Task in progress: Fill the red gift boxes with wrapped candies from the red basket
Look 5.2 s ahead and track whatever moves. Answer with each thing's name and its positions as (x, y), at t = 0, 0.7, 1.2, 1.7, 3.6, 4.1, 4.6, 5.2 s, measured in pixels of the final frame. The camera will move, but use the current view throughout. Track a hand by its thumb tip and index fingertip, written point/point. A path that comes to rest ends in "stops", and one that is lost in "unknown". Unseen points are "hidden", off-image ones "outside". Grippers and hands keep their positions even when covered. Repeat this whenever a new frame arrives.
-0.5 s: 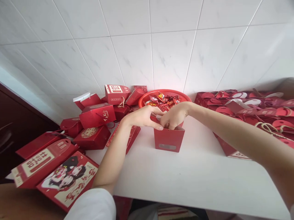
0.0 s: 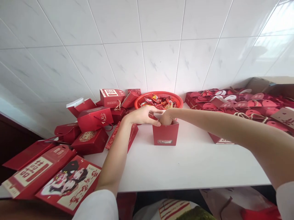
plain red gift box with small gold emblem: (166, 133) (166, 131) (167, 128) (168, 127) hidden hidden hidden hidden
red gift box with cartoon wedding couple: (70, 183) (70, 183) (70, 183) (70, 183) (70, 183) (70, 183) (70, 185) (146, 111)
left hand: (162, 125)/(166, 114) (161, 122)/(165, 115) (162, 115)/(167, 104) (162, 114)/(162, 115) (180, 145)/(185, 140) (203, 200)/(207, 198) (192, 183)/(201, 175) (179, 135)/(180, 125)

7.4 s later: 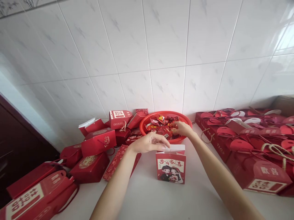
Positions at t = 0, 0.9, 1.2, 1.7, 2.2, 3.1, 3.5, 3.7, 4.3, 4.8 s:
bunch of gold and red wrapped candies: hidden (176, 117) (186, 113) (186, 112) (179, 117) (176, 118) (176, 117) (175, 117) (181, 115) (183, 114)
left hand: (167, 149)/(170, 148) (168, 115)/(168, 113) (178, 126)/(178, 125) (174, 127)/(174, 127) (168, 119)/(167, 121) (165, 118)/(169, 116) (167, 120)/(168, 113) (169, 120)/(169, 115) (167, 140)/(172, 136) (165, 122)/(164, 117)
right hand: (172, 132)/(172, 127) (175, 115)/(176, 115) (186, 110)/(188, 112) (187, 112)/(188, 112) (179, 114)/(180, 114) (173, 116)/(174, 115) (172, 121)/(175, 115) (172, 120)/(173, 116) (177, 116)/(179, 114) (178, 115)/(180, 114)

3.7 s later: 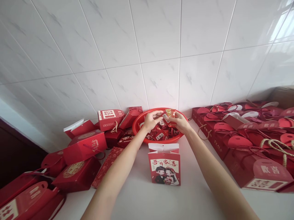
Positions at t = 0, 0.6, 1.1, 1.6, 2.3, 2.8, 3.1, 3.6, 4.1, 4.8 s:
bunch of gold and red wrapped candies: (169, 116) (176, 112) stops
left hand: (163, 118)/(164, 112) (162, 140)/(168, 135) (159, 120)/(158, 115) (160, 119)/(161, 109) (169, 116)/(167, 118) (157, 132)/(161, 128) (157, 131)/(159, 126) (162, 118)/(160, 117) (159, 117)/(159, 115) (162, 138)/(166, 134)
right hand: (166, 119)/(167, 114) (171, 113)/(173, 111) (173, 113)/(175, 111) (172, 113)/(174, 111) (171, 114)/(174, 111) (172, 112)/(175, 111) (173, 112)/(176, 111) (173, 113)/(176, 111) (171, 113)/(173, 112) (174, 112)/(177, 111)

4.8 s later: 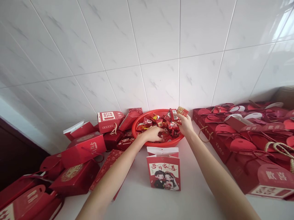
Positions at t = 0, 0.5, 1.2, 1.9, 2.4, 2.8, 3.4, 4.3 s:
bunch of gold and red wrapped candies: (178, 115) (178, 115) (177, 109) (176, 117) (167, 134) (165, 137) (161, 134) (162, 159)
small orange-red wrapped candy: (162, 135) (161, 123) (161, 152) hidden hidden hidden hidden hidden
left hand: (162, 140)/(166, 136) (158, 123)/(162, 121) (158, 146)/(164, 148) (156, 148)/(162, 151) (158, 160)/(162, 147) (159, 166)/(164, 152) (159, 170)/(163, 147) (159, 172)/(165, 146)
right hand: (174, 113)/(177, 112) (174, 113)/(178, 112) (175, 108)/(178, 105) (170, 122)/(171, 115) (164, 141)/(159, 130) (162, 147)/(154, 138) (160, 138)/(157, 136) (163, 168)/(157, 168)

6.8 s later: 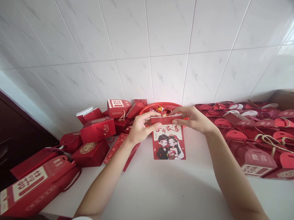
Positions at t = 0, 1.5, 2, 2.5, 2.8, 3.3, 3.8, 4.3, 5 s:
red floral gift box with gold lettering: (119, 151) (119, 151) (119, 151) (119, 151) (119, 151) (119, 152) (132, 151) (151, 145) (154, 150)
left hand: (164, 124)/(161, 117) (161, 125)/(164, 123) (158, 124)/(161, 122) (135, 114)/(136, 111) (129, 112)/(130, 110) (135, 115)/(136, 113) (136, 116)/(138, 114) (146, 135)/(151, 131) (155, 135)/(157, 139)

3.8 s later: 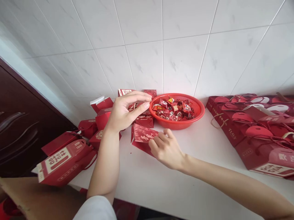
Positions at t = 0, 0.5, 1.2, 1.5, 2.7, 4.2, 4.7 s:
red floral gift box with gold lettering: (145, 139) (163, 135) (165, 140) (170, 140) (174, 143) stops
bunch of red candy packets: hidden hidden hidden hidden (184, 104) (196, 92) (188, 96)
left hand: (151, 104)/(152, 102) (158, 125)/(162, 122) (168, 126)/(170, 129) (171, 124)/(174, 127) (167, 98)/(170, 96) (180, 96)/(181, 98) (186, 94)/(187, 93)
right hand: (153, 140)/(154, 147) (169, 142)/(170, 150) (173, 129)/(174, 134) (183, 106)/(182, 110) (184, 102)/(184, 101) (195, 94)/(196, 94) (190, 91)/(190, 94)

